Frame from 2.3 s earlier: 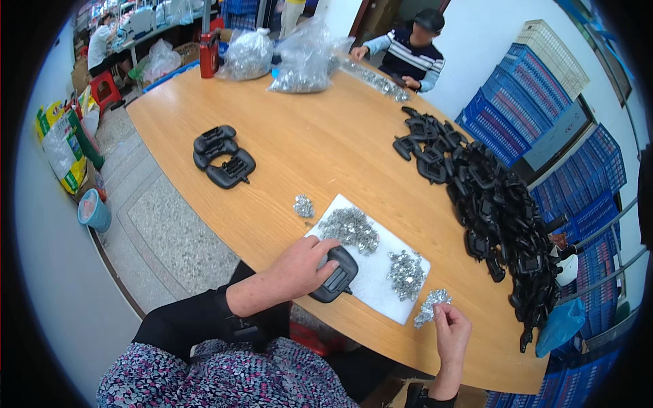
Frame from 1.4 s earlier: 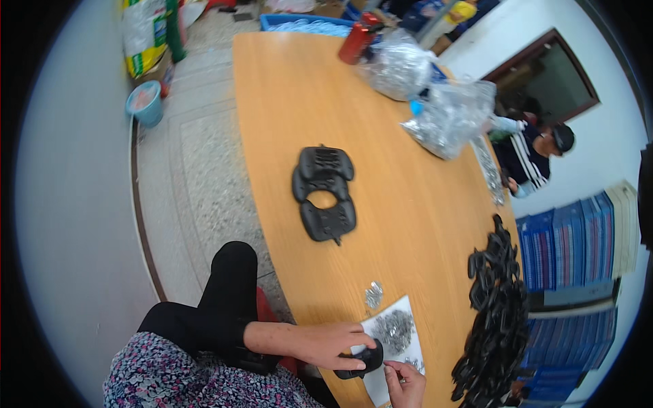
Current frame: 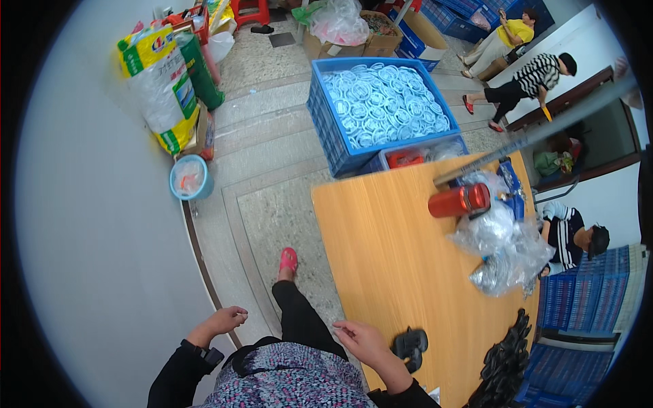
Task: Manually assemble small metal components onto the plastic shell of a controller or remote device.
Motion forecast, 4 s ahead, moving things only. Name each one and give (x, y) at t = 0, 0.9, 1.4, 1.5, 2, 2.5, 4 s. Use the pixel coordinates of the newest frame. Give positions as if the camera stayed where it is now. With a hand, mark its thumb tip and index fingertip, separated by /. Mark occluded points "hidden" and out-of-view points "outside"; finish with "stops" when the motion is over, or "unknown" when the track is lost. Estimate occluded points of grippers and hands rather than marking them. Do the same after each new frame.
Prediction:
left hand: (246, 318)/(244, 317) (233, 95)/(232, 102) (278, 38)/(276, 45) (292, 27)/(290, 35) (337, 12)/(332, 19) (361, 24)/(357, 28) (454, 52)/(449, 52)
right hand: (337, 334)/(337, 326) (307, 136)/(311, 140) (346, 67)/(349, 72) (352, 63)/(355, 69) (337, 35)/(340, 41) (338, 41)/(338, 48) (447, 42)/(445, 46)

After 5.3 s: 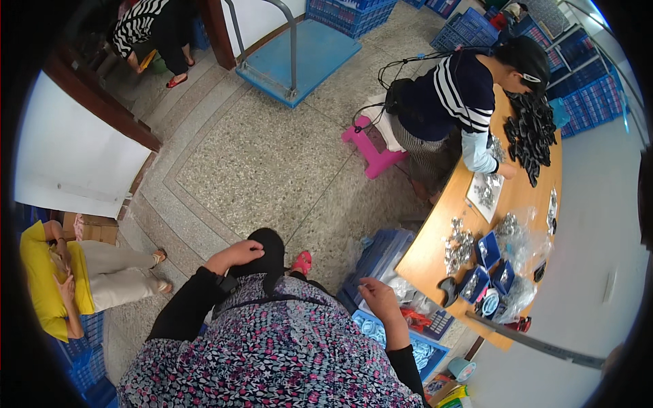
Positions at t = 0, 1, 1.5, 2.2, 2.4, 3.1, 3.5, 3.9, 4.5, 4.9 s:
left hand: (262, 254)/(260, 249) (308, 164)/(309, 164) (312, 164)/(311, 164) (355, 147)/(351, 150) (409, 178)/(410, 179) (419, 145)/(416, 148) (419, 143)/(417, 142) (414, 142)/(412, 142) (380, 112)/(379, 112) (376, 109)/(374, 109)
right hand: (360, 289)/(362, 281) (364, 201)/(363, 205) (373, 194)/(372, 197) (393, 201)/(392, 206) (392, 232)/(392, 235) (344, 241)/(337, 246) (343, 212)/(335, 216) (348, 215)/(338, 219) (377, 192)/(376, 200) (442, 145)/(443, 154)

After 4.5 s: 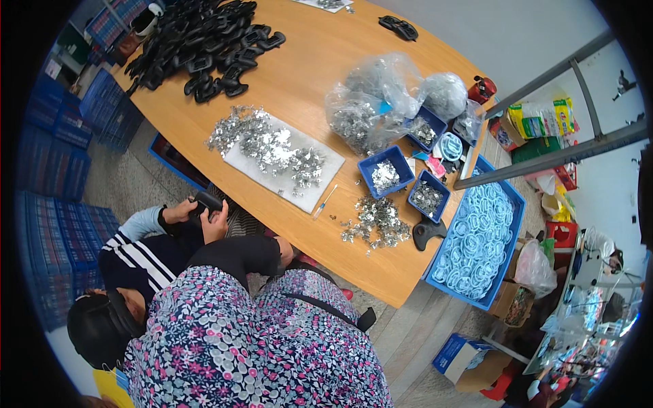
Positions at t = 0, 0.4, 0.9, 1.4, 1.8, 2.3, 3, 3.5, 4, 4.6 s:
left hand: (224, 294)/(223, 294) (222, 297)/(221, 296) (233, 277)/(233, 275) (290, 283)/(288, 276) (347, 332)/(340, 325) (436, 321)/(429, 318) (487, 320)/(480, 318) (489, 313)/(483, 316) (497, 297)/(491, 298) (506, 305)/(501, 307)
right hand: (319, 324)/(325, 318) (247, 246)/(256, 238) (345, 345)/(350, 339) (360, 380)/(361, 377) (402, 401)/(402, 397) (455, 388)/(452, 386) (510, 359)/(509, 359) (538, 308)/(536, 306) (547, 264)/(545, 266) (549, 228)/(546, 228)

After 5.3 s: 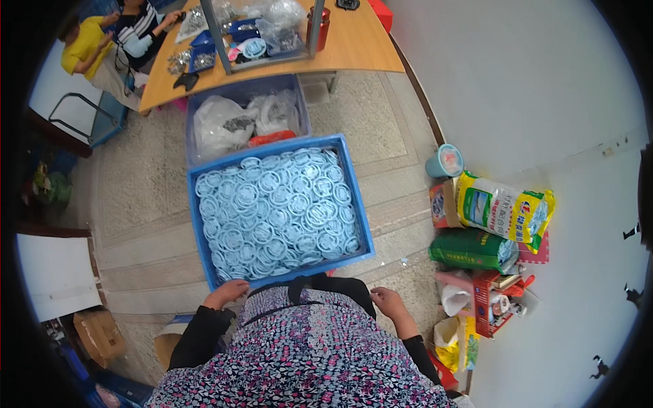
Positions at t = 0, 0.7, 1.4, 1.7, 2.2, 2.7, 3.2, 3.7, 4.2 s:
left hand: (249, 288)/(251, 288) (355, 251)/(348, 251) (406, 215)/(399, 219) (400, 193)/(394, 199) (427, 107)/(421, 112) (431, 63)/(425, 68) (407, 33)/(402, 39) (394, 28)/(394, 35) (409, 27)/(412, 34)
right hand: (371, 296)/(374, 292) (437, 247)/(436, 248) (462, 207)/(461, 208) (464, 167)/(463, 168) (471, 121)/(469, 122) (455, 76)/(453, 78) (433, 35)/(431, 38) (401, 17)/(395, 18) (358, 8)/(352, 8)

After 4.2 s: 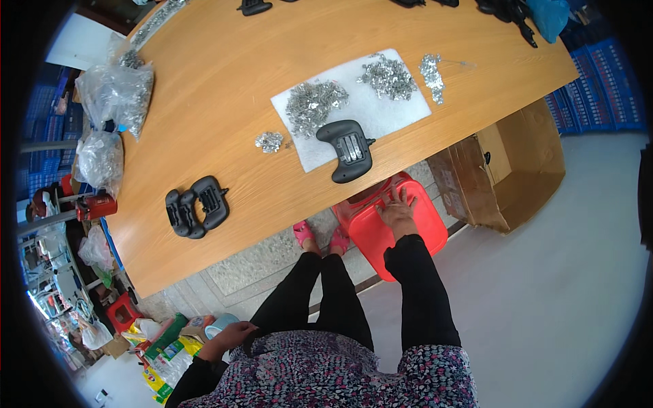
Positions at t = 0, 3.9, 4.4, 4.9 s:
left hand: (256, 329)/(255, 329) (406, 211)/(406, 204) (396, 225)/(393, 218) (370, 214)/(365, 207)

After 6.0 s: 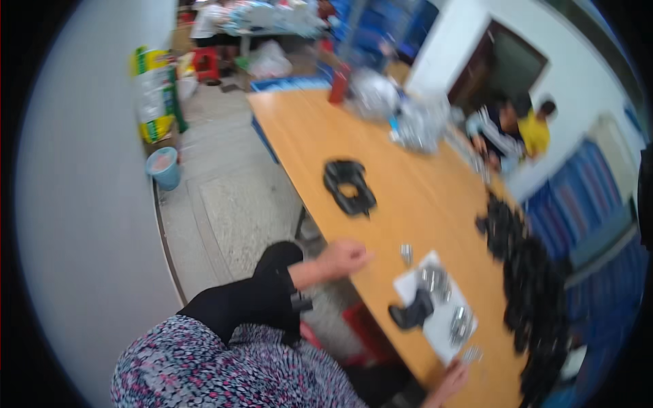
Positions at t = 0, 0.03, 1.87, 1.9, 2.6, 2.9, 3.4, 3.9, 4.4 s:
small metal contact plate: hidden hidden hidden hidden hidden hidden (460, 332) (449, 318) (450, 316)
left hand: (370, 255)/(357, 257) (367, 250)/(354, 254) (403, 321)/(417, 299) (402, 322)/(416, 298) (392, 323)/(409, 310) (403, 320)/(417, 302) (414, 299)/(415, 299) (413, 298)/(415, 292) (410, 296)/(414, 292)
right hand: (460, 361)/(454, 358) (461, 360)/(454, 357) (439, 356)/(436, 352) (441, 356)/(437, 352) (419, 302)/(431, 298) (439, 311)/(440, 304) (461, 336)/(463, 329) (449, 325)/(452, 319) (454, 324)/(456, 315)

